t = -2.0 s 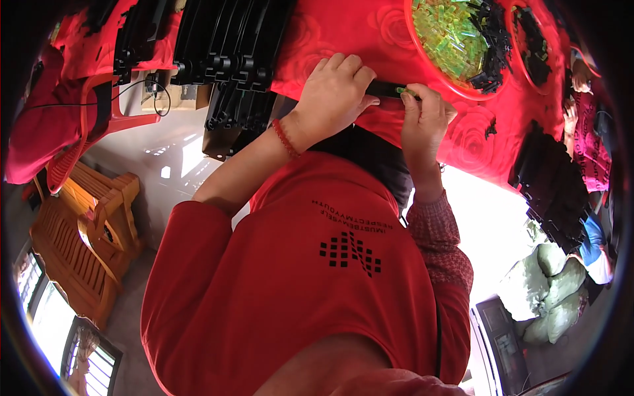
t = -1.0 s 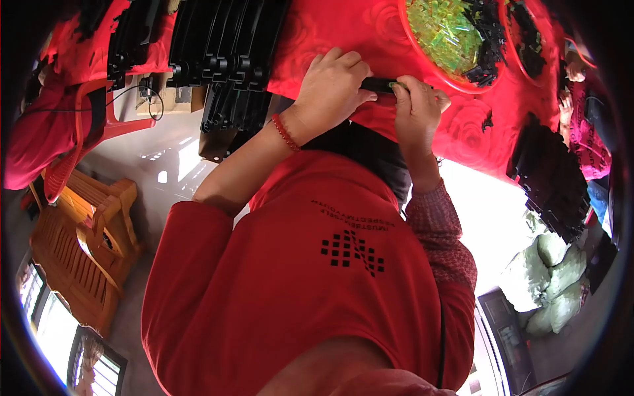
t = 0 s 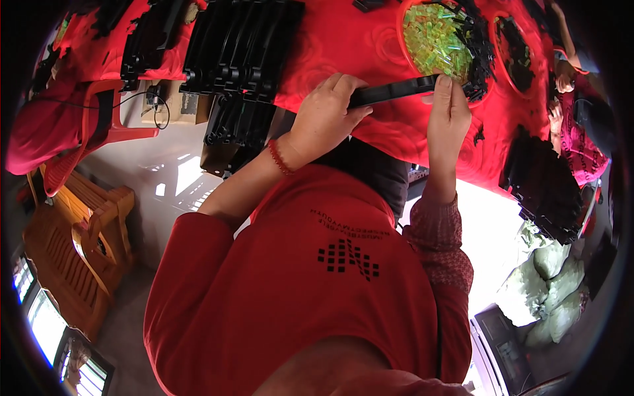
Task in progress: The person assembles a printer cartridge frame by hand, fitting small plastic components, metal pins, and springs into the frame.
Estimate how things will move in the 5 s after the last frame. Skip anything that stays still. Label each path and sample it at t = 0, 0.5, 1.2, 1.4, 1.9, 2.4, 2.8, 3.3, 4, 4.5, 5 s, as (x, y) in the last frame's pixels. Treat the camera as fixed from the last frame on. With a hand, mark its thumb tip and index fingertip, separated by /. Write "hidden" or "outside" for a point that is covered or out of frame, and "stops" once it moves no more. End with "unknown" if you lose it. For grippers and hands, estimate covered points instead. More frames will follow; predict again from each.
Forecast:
black plastic cartridge frame: (378, 94) (392, 122) (388, 97) (390, 99) (397, 99) (392, 105) (392, 103) (387, 105) (385, 103) (358, 82) (337, 36)
left hand: (366, 109)/(363, 87) (375, 107)/(390, 122) (371, 100)/(385, 98) (378, 101)/(386, 97) (386, 100)/(394, 97) (376, 103)/(382, 100) (375, 102)/(380, 99) (370, 104)/(375, 100) (367, 104)/(373, 101) (343, 92)/(353, 90) (323, 57)/(342, 50)
right hand: (440, 79)/(433, 75) (457, 84)/(448, 83) (400, 112)/(416, 90) (386, 123)/(404, 90) (385, 119)/(405, 92) (383, 120)/(404, 94) (382, 120)/(405, 94) (379, 120)/(400, 95) (377, 119)/(396, 93) (359, 117)/(368, 81) (349, 93)/(360, 79)

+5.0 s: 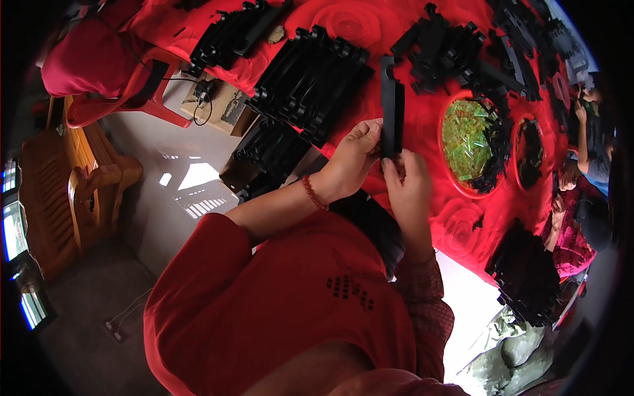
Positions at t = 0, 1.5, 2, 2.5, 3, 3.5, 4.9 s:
black plastic cartridge frame: (392, 111) (345, 96) stops
black plastic cartridge frame: (407, 39) (407, 39) (407, 39) (405, 39) (423, 30) (410, 28) (410, 23)
left hand: (376, 125)/(392, 124) (381, 160)/(386, 158) (395, 99)/(393, 81) (420, 52)/(396, 29) (430, 45)/(416, 26) (421, 33)/(394, 18) (416, 30)/(402, 8)
right hand: (386, 161)/(398, 152) (385, 62)/(368, 47) (428, 97)/(426, 77) (421, 154)/(420, 133) (413, 161)/(410, 143) (416, 177)/(414, 160) (415, 175)/(413, 164)

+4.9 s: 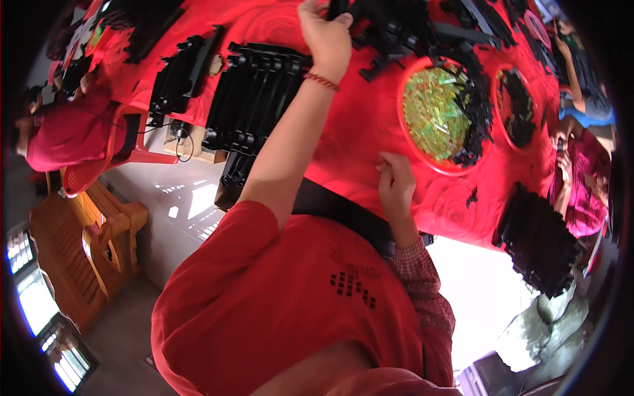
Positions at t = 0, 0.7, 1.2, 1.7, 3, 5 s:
black plastic cartridge frame: (337, 10) (373, 150) (375, 159) (388, 165) (374, 153) (381, 157)
left hand: (346, 14)/outside (367, 162)/(369, 132) (368, 164)/(372, 147) (376, 175)/(390, 150) (376, 143)/(384, 148) (376, 162)/(387, 151)
right hand: (390, 166)/(383, 155) (403, 178)/(397, 165) (454, 164)/(457, 156) (427, 161)/(424, 148) (440, 145)/(450, 144) (387, 150)/(389, 146)

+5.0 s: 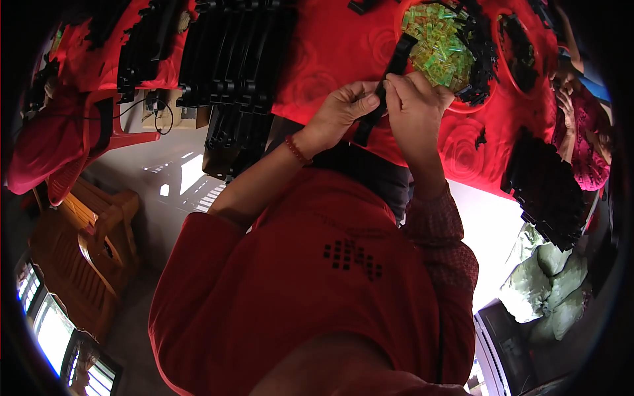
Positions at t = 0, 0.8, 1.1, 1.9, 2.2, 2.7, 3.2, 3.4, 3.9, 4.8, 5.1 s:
left hand: (377, 98)/(387, 87) (380, 98)/(386, 86) (379, 98)/(387, 82) (377, 99)/(383, 71) (376, 102)/(380, 72) (380, 101)/(386, 75) (369, 91)/(393, 82) (368, 93)/(394, 83) (372, 99)/(390, 78) (384, 106)/(392, 76) (372, 85)/(400, 74)
right hand: (388, 85)/(389, 80) (389, 92)/(389, 86) (389, 88)/(390, 80) (381, 93)/(392, 79) (381, 91)/(389, 89) (382, 92)/(385, 86) (402, 96)/(391, 77) (408, 95)/(395, 78) (387, 99)/(392, 82) (393, 93)/(394, 85) (429, 97)/(412, 75)

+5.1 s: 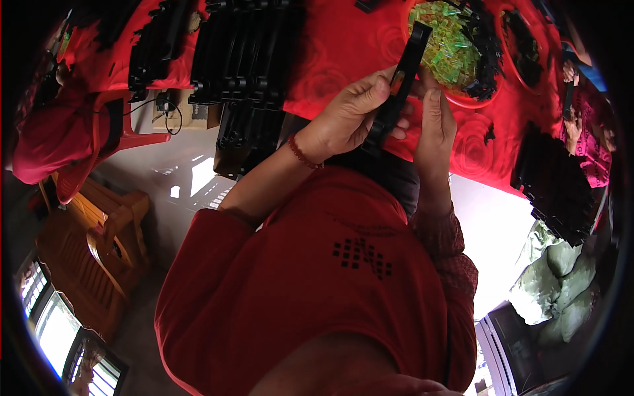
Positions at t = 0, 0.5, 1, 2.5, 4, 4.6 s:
small amber translucent piece: (397, 81) (392, 83) hidden (384, 81) stops
small black plastic strip: hidden hidden hidden hidden (437, 61) (428, 72)
left hand: (381, 79)/(407, 69) (373, 78)/(404, 73) (390, 106)/(399, 69) (373, 82)/(390, 81) stops
right hand: (436, 90)/(420, 70) (432, 94)/(406, 81) (401, 93)/(404, 79) (490, 61)/(490, 53) (445, 65)/(438, 62) (435, 78)/(426, 72)

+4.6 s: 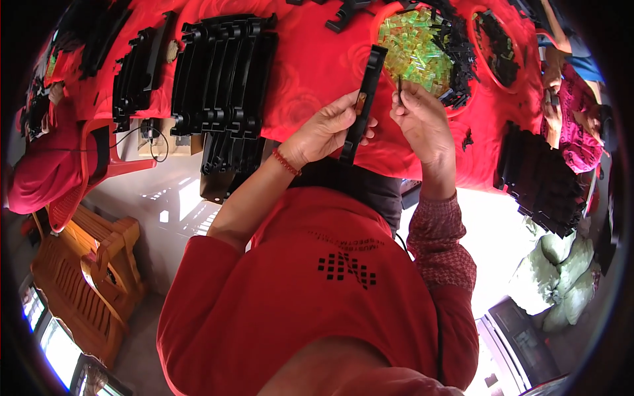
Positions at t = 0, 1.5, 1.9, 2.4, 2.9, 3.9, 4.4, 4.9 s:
black plastic cartridge frame: (364, 105) (365, 107) (367, 109) (366, 120) (366, 130) (356, 132) (357, 135) (361, 135)
small black plastic strip: (400, 88) (367, 100) (367, 104) hidden hidden hidden hidden hidden
left hand: (348, 107)/(368, 97) (346, 104)/(375, 99) (349, 109)/(377, 101) (356, 122)/(378, 111) (359, 148)/(367, 132) (361, 142)/(352, 143) (355, 137)/(351, 140) (358, 139)/(358, 135)
right hand: (408, 93)/(398, 88) (369, 98)/(373, 97) (371, 98)/(375, 97) (375, 107)/(377, 108) (378, 114)/(377, 119) (369, 126)/(370, 125) (395, 117)/(403, 104) (374, 120)/(385, 110)

